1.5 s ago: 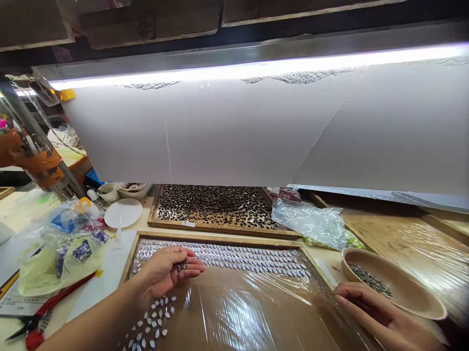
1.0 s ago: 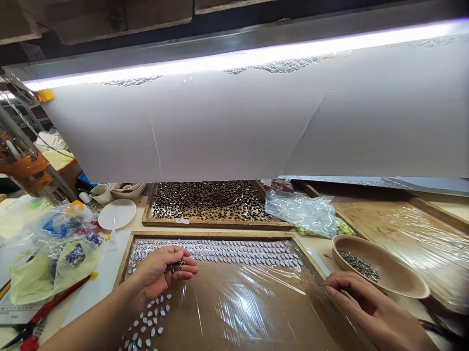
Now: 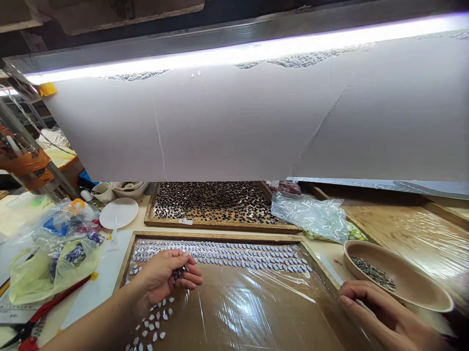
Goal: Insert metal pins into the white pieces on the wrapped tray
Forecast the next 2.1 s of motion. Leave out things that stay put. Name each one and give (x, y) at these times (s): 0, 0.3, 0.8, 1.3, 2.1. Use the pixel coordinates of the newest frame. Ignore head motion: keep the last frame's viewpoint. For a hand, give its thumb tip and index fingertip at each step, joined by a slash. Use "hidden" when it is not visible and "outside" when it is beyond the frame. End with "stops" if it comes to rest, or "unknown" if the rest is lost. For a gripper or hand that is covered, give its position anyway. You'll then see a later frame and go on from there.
bunch of small metal pins: (179, 273) (181, 274) (176, 272) (174, 258) (174, 263)
left hand: (191, 254)/(194, 263) (195, 263)/(196, 265) (190, 259)/(192, 257) (181, 243)/(185, 247) (183, 254)/(189, 249)
right hand: (342, 296)/(343, 302) (341, 299)/(345, 303) (326, 288)/(334, 297) (217, 241)/(215, 246) (214, 241)/(210, 246)

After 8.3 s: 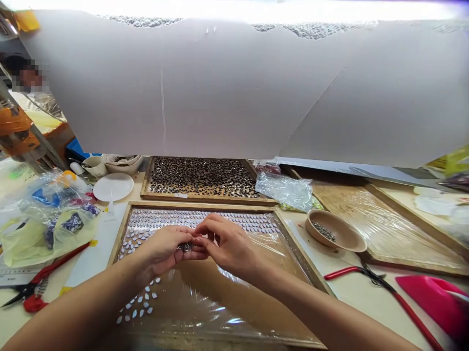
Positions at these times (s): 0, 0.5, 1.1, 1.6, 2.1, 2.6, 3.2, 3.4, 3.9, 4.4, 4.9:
bunch of small metal pins: (185, 247) (183, 245) (184, 247) (185, 246) (184, 244) (182, 242) (185, 246) (185, 247) (184, 243) (181, 240) (176, 230)
left hand: (201, 239)/(208, 241) (196, 236)/(204, 236) (195, 242)/(202, 236) (194, 241)/(201, 235) (197, 242)/(204, 233) (196, 241)/(199, 231) (197, 241)/(200, 237) (194, 240)/(199, 236) (193, 234)/(198, 231) (192, 231)/(197, 228) (183, 219)/(187, 217)
right hand: (200, 236)/(196, 238) (210, 225)/(209, 228) (204, 212)/(202, 218) (202, 214)/(201, 219) (200, 221)/(193, 221) (205, 214)/(203, 218) (199, 218)/(202, 223) (198, 218)/(202, 223) (202, 218)/(197, 221) (194, 232)/(192, 236) (206, 220)/(205, 224)

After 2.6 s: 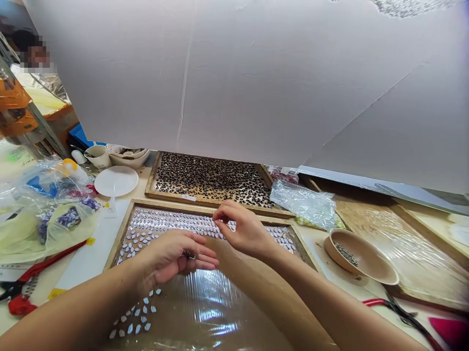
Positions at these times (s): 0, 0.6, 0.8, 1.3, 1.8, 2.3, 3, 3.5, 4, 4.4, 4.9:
bunch of small metal pins: (191, 254) (193, 259) (193, 259) (192, 255) (190, 252) (184, 239) (179, 232) (184, 238) (187, 241) (186, 242) (189, 250)
left hand: (208, 256)/(211, 244) (207, 254)/(211, 250) (204, 252)/(210, 248) (203, 246)/(210, 242) (203, 243)/(210, 240) (193, 227)/(198, 226) (186, 219)/(190, 217) (193, 224)/(200, 223) (195, 227)/(203, 226) (194, 229)/(202, 226) (202, 239)/(206, 238)
right hand: (218, 223)/(215, 227) (207, 225)/(210, 231) (207, 225)/(210, 230) (213, 227)/(207, 229) (205, 244)/(202, 249) (217, 229)/(216, 233) (209, 233)/(208, 234) (210, 225)/(205, 226) (196, 230)/(194, 234) (193, 230)/(193, 235) (222, 217)/(220, 221)

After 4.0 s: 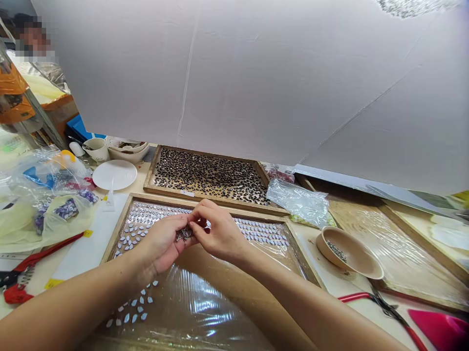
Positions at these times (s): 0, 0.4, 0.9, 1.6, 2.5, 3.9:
bunch of small metal pins: (185, 233) (183, 234) (186, 242) (189, 250) (185, 243) (187, 243)
left hand: (193, 220)/(201, 218) (192, 222)/(199, 219) (199, 232)/(203, 231) (205, 242)/(208, 241) (199, 238)/(210, 230) (196, 241)/(210, 230)
right hand: (193, 223)/(192, 226) (190, 223)/(191, 228) (218, 212)/(217, 215) (214, 211)/(212, 216) (202, 231)/(200, 235) (206, 224)/(200, 224)

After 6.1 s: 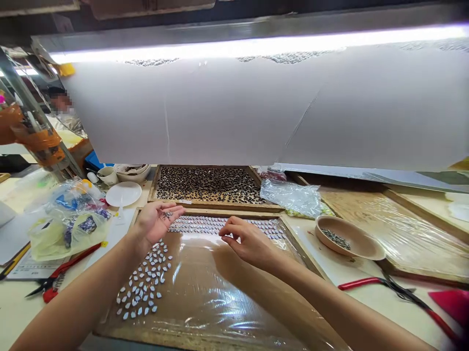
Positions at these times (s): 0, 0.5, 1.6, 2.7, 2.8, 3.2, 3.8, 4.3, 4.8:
bunch of small metal pins: (166, 214) (172, 221) (204, 245) hidden hidden hidden hidden (216, 262) (210, 255)
left hand: (169, 206)/(174, 200) (167, 207)/(175, 202) (203, 230)/(213, 228) (225, 242)/(223, 238) (230, 246)/(227, 243) (235, 246)/(228, 248) (225, 261)/(226, 249) (221, 250)/(226, 248) (214, 240)/(222, 239)
right hand: (225, 236)/(220, 239) (224, 230)/(218, 233) (216, 262)/(212, 259) (219, 245)/(218, 248) (221, 248)/(217, 249) (230, 253)/(228, 258) (212, 228)/(209, 232) stops

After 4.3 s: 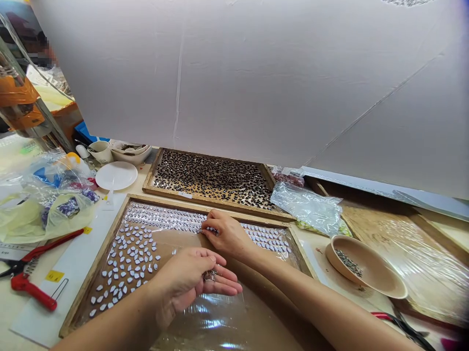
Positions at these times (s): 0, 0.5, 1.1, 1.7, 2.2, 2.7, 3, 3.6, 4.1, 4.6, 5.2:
bunch of small metal pins: (210, 275) (204, 265) (201, 261) (199, 261) (193, 256) (199, 254) (204, 265) (207, 272) (210, 277) (208, 272) (203, 259)
left hand: (217, 261)/(224, 261) (211, 248)/(221, 249) (211, 244)/(217, 242) (210, 243)/(215, 240) (208, 238)/(217, 234) (205, 236)/(212, 233) (220, 247)/(228, 249) (228, 275)/(227, 263) (225, 267)/(226, 263) (220, 262)/(225, 259) (209, 244)/(220, 242)
right hand: (205, 229)/(202, 232) (208, 228)/(203, 233) (214, 250)/(210, 255) (206, 251)/(205, 253) (203, 247)/(204, 249) (208, 238)/(207, 246) (222, 240)/(217, 247) (222, 224)/(219, 226) (208, 222)/(207, 225) (207, 223)/(207, 228) (218, 244)/(209, 247)

